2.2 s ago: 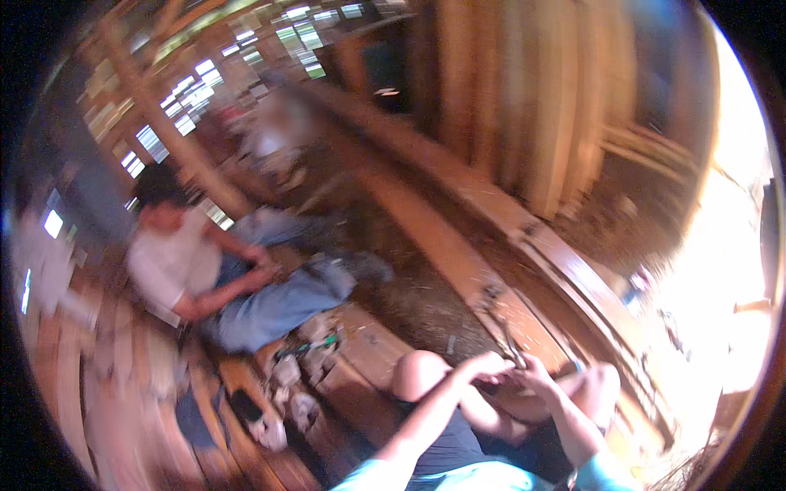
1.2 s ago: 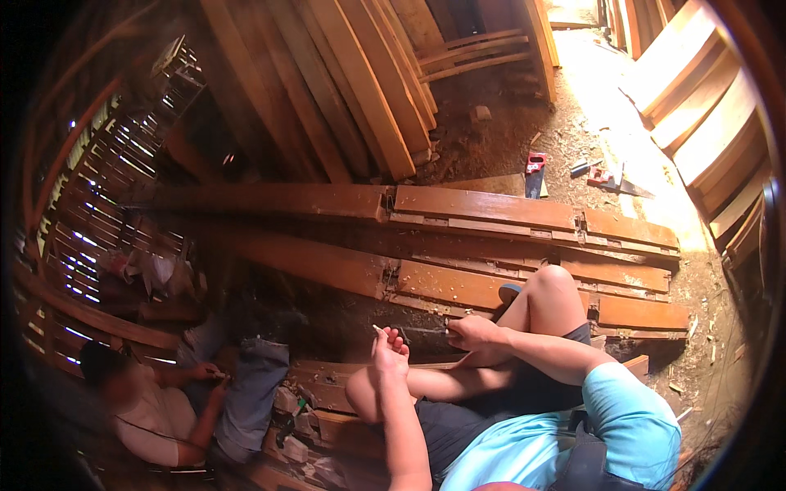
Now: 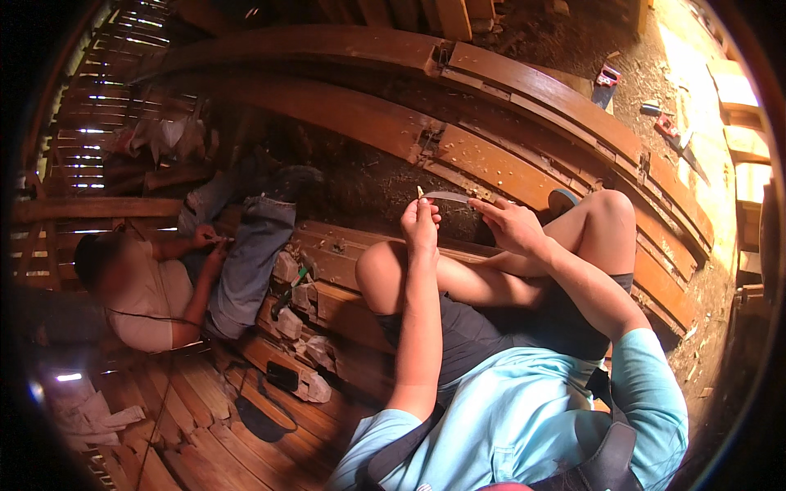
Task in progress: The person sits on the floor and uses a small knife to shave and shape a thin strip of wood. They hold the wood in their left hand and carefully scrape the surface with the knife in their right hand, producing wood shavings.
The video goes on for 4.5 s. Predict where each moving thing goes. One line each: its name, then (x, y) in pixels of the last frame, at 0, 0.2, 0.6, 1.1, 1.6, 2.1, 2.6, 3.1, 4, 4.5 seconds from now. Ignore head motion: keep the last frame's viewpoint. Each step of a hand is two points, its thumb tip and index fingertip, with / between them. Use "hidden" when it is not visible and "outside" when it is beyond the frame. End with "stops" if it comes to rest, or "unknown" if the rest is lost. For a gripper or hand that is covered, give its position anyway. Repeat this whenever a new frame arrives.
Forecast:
small curved knife: (456, 198) (457, 193) (465, 184) (465, 191) (460, 195) (462, 195) (470, 203) (467, 198) (543, 142) (480, 173)
thin pale strip of wood: (420, 195) (426, 193) (435, 190) (437, 195) (443, 193) (447, 194) (457, 199) (459, 197) (494, 211) (447, 193)
left hand: (424, 197)/(433, 200) (428, 196)/(437, 202) (438, 189)/(447, 198) (441, 195)/(448, 203) (447, 196)/(453, 207) (452, 197)/(456, 210) (459, 200)/(458, 216) (460, 201)/(463, 211) (490, 221)/(486, 238) (449, 196)/(458, 202)
right hand: (488, 218)/(474, 202) (490, 216)/(475, 199) (500, 207)/(486, 183) (496, 210)/(491, 192) (491, 215)/(487, 199) (484, 211)/(492, 205) (485, 216)/(498, 216) (481, 211)/(490, 209) (529, 159)/(528, 174) (496, 185)/(503, 196)

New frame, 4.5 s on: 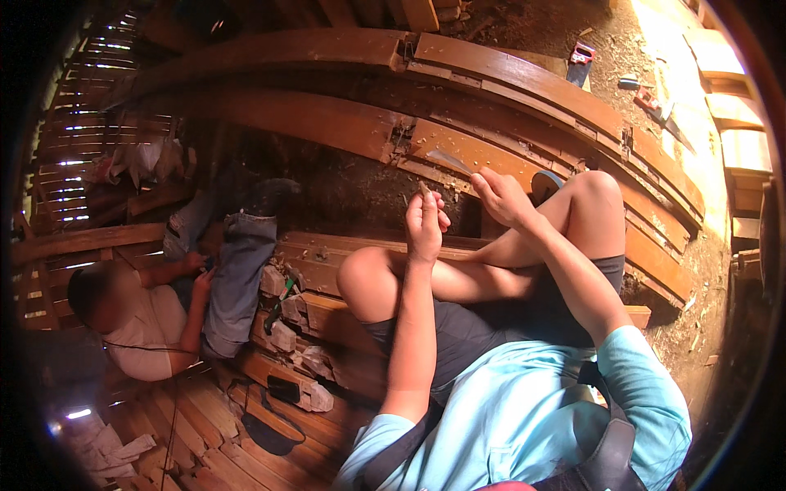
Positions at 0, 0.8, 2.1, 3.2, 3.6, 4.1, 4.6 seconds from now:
small curved knife: (458, 166) (449, 186) (452, 186) (450, 176) (463, 154) (442, 171) (473, 140)
thin pale strip of wood: (425, 190) (417, 193) (419, 192) (429, 166) (468, 165) (459, 163) (428, 166)
left hand: (426, 193)/(437, 198) (419, 199)/(425, 210) (418, 196)/(423, 212) (435, 171)/(440, 185) (471, 170)/(479, 184) (460, 166)/(470, 179) (431, 169)/(443, 180)
right hand: (476, 177)/(484, 188) (468, 192)/(483, 196) (469, 192)/(485, 198) (466, 173)/(481, 184) (474, 164)/(488, 173) (462, 184)/(472, 182) (481, 156)/(487, 157)

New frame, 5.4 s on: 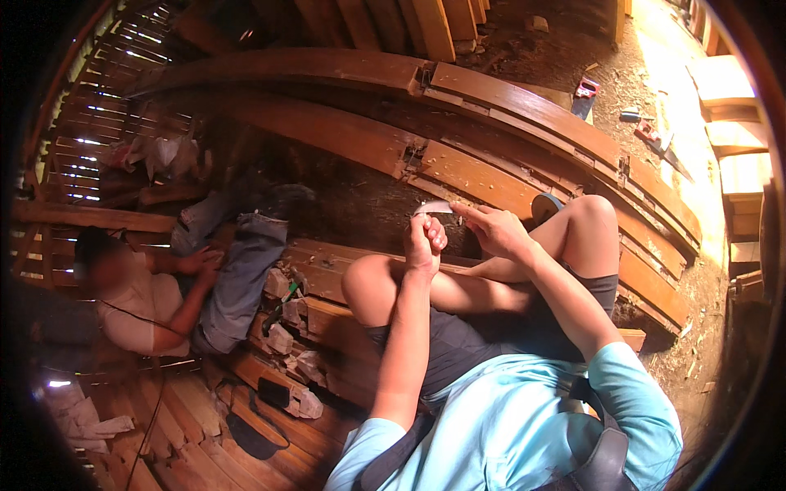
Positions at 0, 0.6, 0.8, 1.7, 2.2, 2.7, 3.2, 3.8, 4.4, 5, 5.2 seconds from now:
small curved knife: (441, 207) (459, 190) (451, 207) (452, 199) (456, 200) (468, 182) (449, 201) (445, 203) (439, 204) stops
thin pale strip of wood: (425, 212) (421, 206) (420, 204) (424, 201) (430, 199) (403, 197) (420, 200) (419, 203) (407, 201) (411, 202) (413, 203)
left hand: (429, 215)/(431, 230) (421, 209)/(430, 217) (423, 210)/(429, 210) (424, 206)/(434, 215) (430, 205)/(438, 215) (407, 203)/(415, 214) (419, 205)/(421, 220) (416, 204)/(421, 218) (405, 207)/(411, 217) (409, 207)/(415, 219) (413, 207)/(418, 220)
right hand: (480, 218)/(469, 195) (487, 213)/(479, 190) (482, 223)/(469, 205) (482, 217)/(468, 200) (486, 217)/(472, 200) (495, 203)/(481, 180) (479, 220)/(464, 202) (472, 227)/(462, 204) (471, 226)/(457, 203) (467, 231)/(453, 212) (471, 232)/(456, 211)

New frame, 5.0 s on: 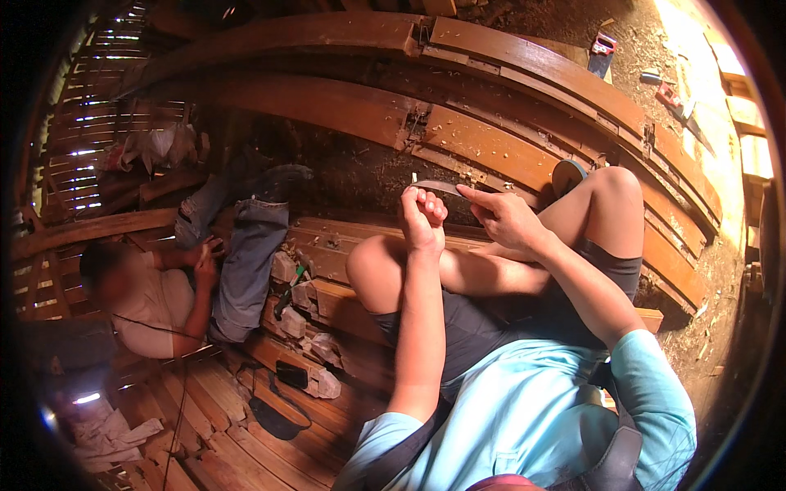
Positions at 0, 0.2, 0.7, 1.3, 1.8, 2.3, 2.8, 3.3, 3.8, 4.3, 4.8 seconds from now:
small curved knife: (445, 187) (447, 188) (482, 154) (459, 181) (462, 183) (463, 174) (450, 190) (453, 175) (455, 180) (455, 197) (448, 193)
thin pale strip of wood: (414, 180) (416, 182) (460, 194) (427, 182) (432, 185) (421, 183) (420, 186) (419, 181) (423, 184) (432, 190) hidden
left hand: (412, 186)/(419, 200) (417, 186)/(423, 201) (447, 195)/(451, 216) (430, 187)/(437, 198) (438, 191)/(436, 199) (418, 189)/(425, 201) (414, 190)/(419, 209) (417, 184)/(420, 202) (422, 189)/(427, 205) (434, 194)/(436, 211) (432, 194)/(434, 203)
right hand: (479, 212)/(462, 190) (484, 212)/(466, 189) (505, 187)/(499, 159) (493, 202)/(478, 183) (496, 201)/(481, 184) (498, 197)/(482, 174) (488, 211)/(468, 189) (484, 196)/(473, 171) (488, 205)/(471, 179) (488, 227)/(469, 196) (475, 212)/(461, 193)

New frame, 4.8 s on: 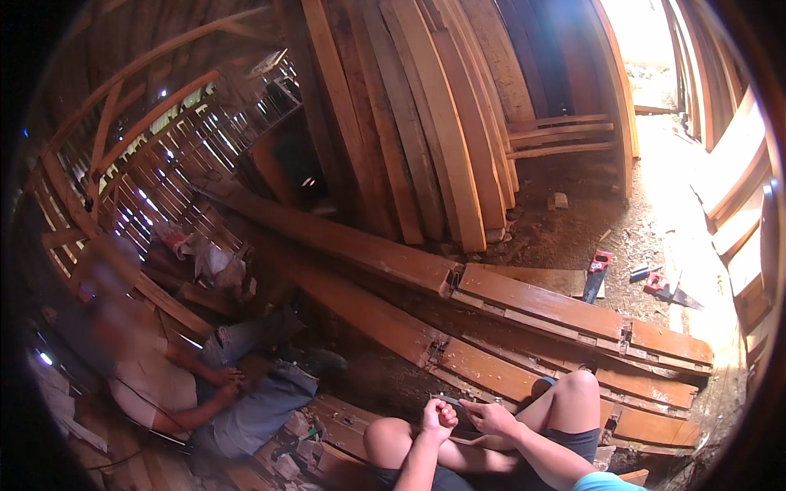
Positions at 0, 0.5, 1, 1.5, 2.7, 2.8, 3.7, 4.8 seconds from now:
small curved knife: (452, 401) (455, 391) (450, 387) (451, 384) (476, 393) (477, 394) (523, 345) (470, 403)
thin pale strip of wood: hidden hidden hidden hidden (450, 388) (454, 390) (475, 404) (452, 397)
left hand: (440, 401)/(440, 407) (444, 392)/(444, 398) (442, 390)/(440, 398) (442, 390)/(440, 398) (444, 391)/(448, 402) (448, 391)/(453, 402) (468, 407)/(467, 421) (450, 402)/(450, 413)
right hand: (469, 415)/(462, 402) (472, 404)/(464, 392) (473, 399)/(463, 388) (474, 398)/(461, 383) (496, 407)/(487, 390) (497, 408)/(488, 390) (522, 371)/(527, 352) (490, 420)/(481, 401)

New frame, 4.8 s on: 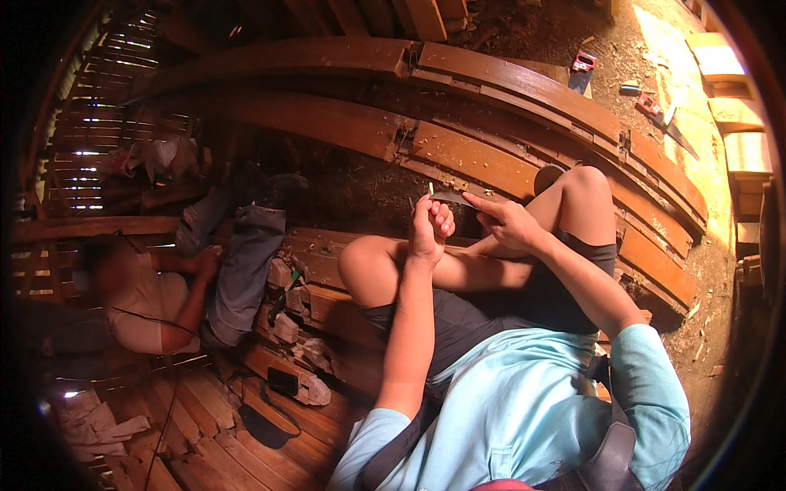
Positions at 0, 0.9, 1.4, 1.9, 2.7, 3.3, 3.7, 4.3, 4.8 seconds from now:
small curved knife: (454, 198) (453, 193) (451, 195) (501, 132) (457, 196) (466, 185) (453, 204) (454, 193) (454, 196)
thin pale strip of wood: (431, 190) (422, 195) (429, 190) (502, 209) (432, 195) (427, 193) (432, 200) stops
left hand: (429, 198)/(433, 211) (426, 197)/(434, 204) (434, 196)/(441, 203) (499, 212)/(497, 231) (432, 201)/(434, 216) (426, 198)/(431, 211) (432, 205)/(437, 218) stops
right hand: (483, 218)/(467, 193) (479, 208)/(468, 189) (480, 209)/(465, 193) (509, 161)/(508, 147) (485, 209)/(469, 190) (488, 198)/(477, 178) (483, 214)/(467, 197) stops

